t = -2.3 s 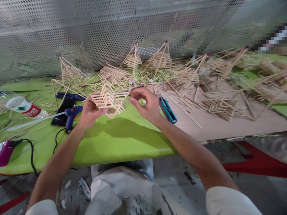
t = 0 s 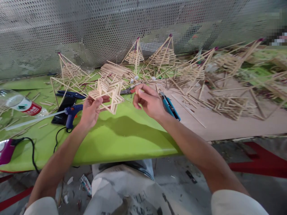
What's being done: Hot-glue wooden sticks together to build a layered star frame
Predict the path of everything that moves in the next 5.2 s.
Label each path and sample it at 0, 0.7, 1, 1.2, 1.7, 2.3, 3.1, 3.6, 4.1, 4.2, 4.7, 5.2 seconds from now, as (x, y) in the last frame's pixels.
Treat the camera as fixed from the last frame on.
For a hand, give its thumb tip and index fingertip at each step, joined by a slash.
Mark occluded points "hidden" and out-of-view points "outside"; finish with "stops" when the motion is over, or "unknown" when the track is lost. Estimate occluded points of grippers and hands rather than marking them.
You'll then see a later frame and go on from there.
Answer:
layered wooden stick star frame: (107, 95) (110, 96) (111, 96) (111, 96) (108, 95) (111, 99) (112, 99) (107, 95) (113, 102) (114, 104) (118, 106) (113, 99)
left hand: (103, 98)/(101, 97) (108, 104)/(105, 95) (109, 106)/(105, 96) (110, 105)/(107, 97) (106, 102)/(101, 95) (116, 111)/(105, 98) (116, 112)/(105, 99) (113, 108)/(101, 95) (121, 112)/(114, 102) (117, 107)/(115, 103) (108, 102)/(114, 105) (99, 97)/(107, 97)
right hand: (138, 89)/(136, 95) (123, 102)/(124, 103) (128, 97)/(128, 100) (141, 90)/(140, 93) (147, 77)/(146, 88) (124, 102)/(123, 101) (139, 86)/(140, 93) (131, 97)/(130, 99) (121, 107)/(117, 106) (123, 106)/(119, 106) (128, 104)/(124, 104) (135, 92)/(136, 87)

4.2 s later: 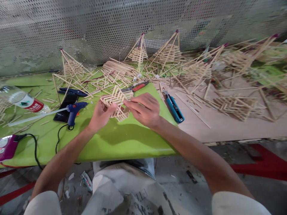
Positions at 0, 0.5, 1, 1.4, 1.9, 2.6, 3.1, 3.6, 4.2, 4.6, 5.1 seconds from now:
layered wooden stick star frame: (117, 102) (120, 104) (116, 97) (119, 86) (119, 104) (108, 87) (112, 89) (110, 95) (109, 94) (111, 95) (112, 95)
left hand: (120, 105)/(117, 101) (111, 100)/(116, 102) (102, 95)/(109, 95) (107, 101)/(109, 95) (111, 104)/(112, 100) (100, 94)/(102, 92) (108, 98)/(105, 96) (112, 100)/(110, 97) (111, 101)/(107, 98) (117, 105)/(110, 101) (119, 108)/(113, 103)
right hand: (125, 104)/(121, 104) (131, 102)/(127, 102) (138, 90)/(139, 85) (131, 99)/(125, 94) (131, 101)/(127, 100) (127, 102)/(126, 96) (119, 108)/(122, 96) (124, 101)/(125, 99) (129, 101)/(126, 101) (127, 104)/(125, 103) (127, 104)/(124, 105)

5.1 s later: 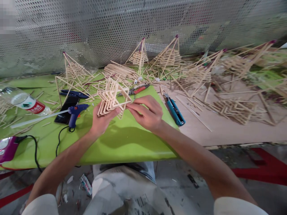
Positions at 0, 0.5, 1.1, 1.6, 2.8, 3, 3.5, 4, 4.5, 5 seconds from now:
layered wooden stick star frame: (113, 98) (112, 97) (109, 97) (110, 98) (107, 96) (108, 96) (113, 99) (127, 112) (125, 111) (116, 102)
left hand: (120, 110)/(114, 106) (117, 108)/(110, 103) (105, 104)/(105, 101) (110, 107)/(108, 101) (112, 110)/(107, 103) (112, 111)/(107, 103) (110, 111)/(107, 98) (122, 123)/(120, 111) (116, 125)/(117, 111) (110, 120)/(112, 111)
right hand: (128, 107)/(126, 108) (138, 99)/(136, 98) (150, 83)/(150, 86) (129, 110)/(127, 106) (149, 89)/(147, 89) (149, 88)/(146, 89) (132, 99)/(131, 99) (125, 108)/(121, 108) (137, 88)/(135, 96) unknown

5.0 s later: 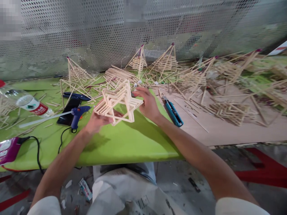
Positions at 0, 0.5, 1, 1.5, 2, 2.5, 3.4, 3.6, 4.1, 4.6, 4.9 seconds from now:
layered wooden stick star frame: (118, 103) (116, 103) (121, 107) (123, 110) (125, 110) (126, 111) (122, 106) (115, 99) (121, 107) (122, 111) (122, 111)
left hand: (113, 120)/(114, 112) (117, 122)/(113, 104) (120, 121)/(120, 108) (121, 123)/(123, 112) (122, 124)/(124, 112) (121, 122)/(125, 113) (121, 123)/(120, 107) (117, 118)/(111, 98) (117, 126)/(116, 103) (116, 129)/(119, 106) (115, 129)/(119, 106)

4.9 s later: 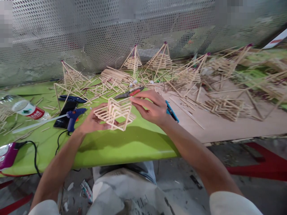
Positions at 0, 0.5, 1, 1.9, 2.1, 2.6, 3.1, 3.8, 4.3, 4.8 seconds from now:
layered wooden stick star frame: (116, 112) (115, 111) (109, 103) (112, 107) (112, 107) (112, 107) (109, 103) (108, 101) stops
left hand: (109, 130)/(113, 107) (109, 128)/(111, 107) (103, 112)/(103, 103) (107, 114)/(106, 103) (106, 113)/(106, 103) (107, 115)/(104, 108) (111, 116)/(102, 101) (114, 115)/(105, 99) stops
right hand: (133, 102)/(129, 100) (143, 95)/(139, 94) (129, 107)/(129, 108) (144, 97)/(141, 95) (142, 99)/(140, 97) (125, 110)/(123, 105) (126, 105)/(126, 103) (134, 100)/(130, 102) (123, 111)/(121, 113) (137, 98)/(135, 102)

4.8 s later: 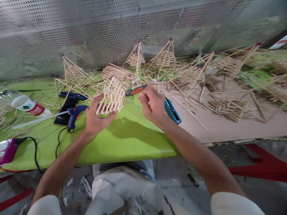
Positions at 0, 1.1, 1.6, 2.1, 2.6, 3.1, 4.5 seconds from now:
layered wooden stick star frame: (111, 97) (113, 98) (111, 96) (110, 97) (117, 102) (118, 102) (115, 104)
left hand: (117, 113)/(107, 96) (112, 109)/(121, 99) (109, 108)/(106, 95) (117, 111)/(105, 96) (118, 113)/(113, 98) (116, 115)/(115, 98) (115, 113)/(118, 101)
right hand: (140, 95)/(138, 99) (123, 105)/(125, 108) (138, 88)/(140, 92) (136, 97)/(138, 104) (128, 107)/(125, 106) (126, 110)/(121, 110) (123, 107)/(122, 107)

